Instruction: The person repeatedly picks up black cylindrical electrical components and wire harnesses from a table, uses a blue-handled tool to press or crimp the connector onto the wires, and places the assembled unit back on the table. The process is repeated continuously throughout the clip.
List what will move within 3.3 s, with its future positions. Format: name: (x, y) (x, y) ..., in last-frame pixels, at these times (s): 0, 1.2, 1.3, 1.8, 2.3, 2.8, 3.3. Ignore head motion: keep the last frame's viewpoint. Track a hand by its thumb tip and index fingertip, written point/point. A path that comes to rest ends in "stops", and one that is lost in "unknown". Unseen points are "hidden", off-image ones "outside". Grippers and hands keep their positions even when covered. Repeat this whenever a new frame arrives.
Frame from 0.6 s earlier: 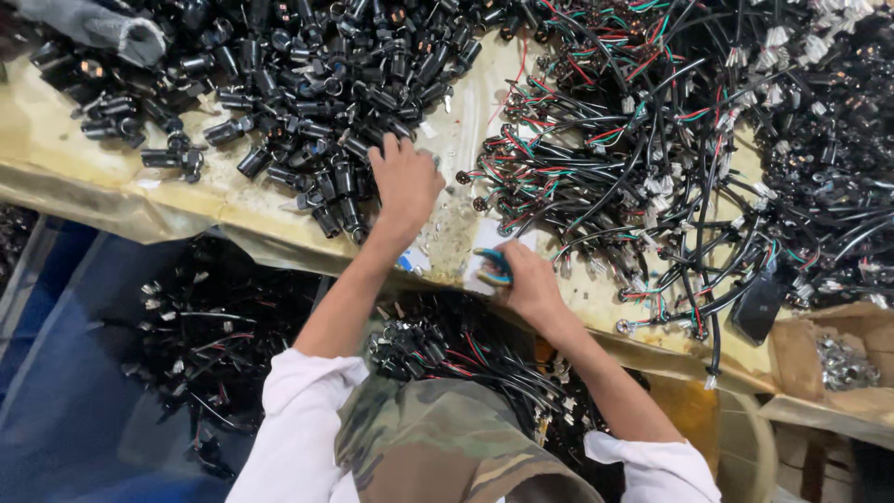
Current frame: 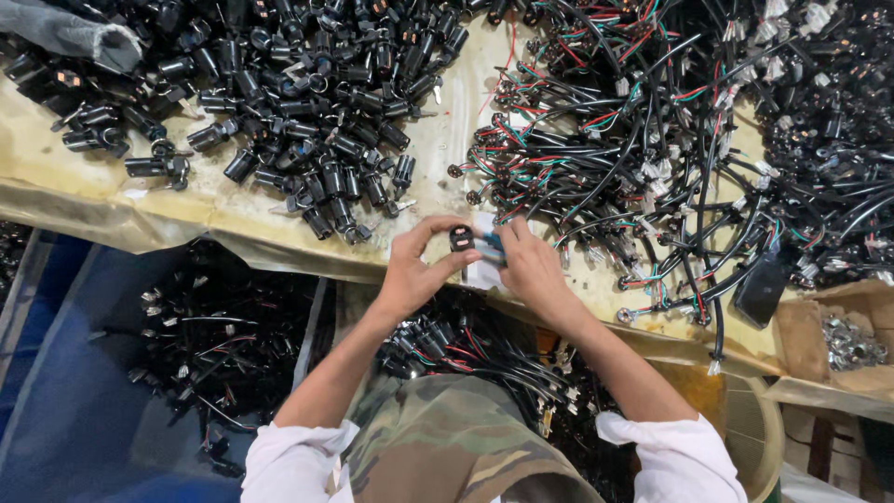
blue-handled pliers: (490, 247) (500, 259) (501, 264) (530, 311) (623, 366) (506, 175) (485, 267)
black cylindrical switch: (461, 239) (463, 274) (467, 274) (483, 330) (510, 385) hidden hidden
black wire harness with white connector: (546, 198) (557, 204) (556, 207) (472, 253) (518, 293) hidden hidden
left hand: (476, 260)/(468, 225) (480, 287)/(489, 265) (482, 289)/(491, 266) (498, 355)/(502, 336) (530, 403)/(513, 381) (451, 386)/(470, 358) (432, 177)/(413, 161)
right hand: (503, 261)/(499, 238) (504, 272)/(504, 249) (504, 273)/(507, 251) (499, 334)/(503, 311) (623, 374)/(572, 375) (505, 181)/(508, 164) (481, 281)/(488, 267)

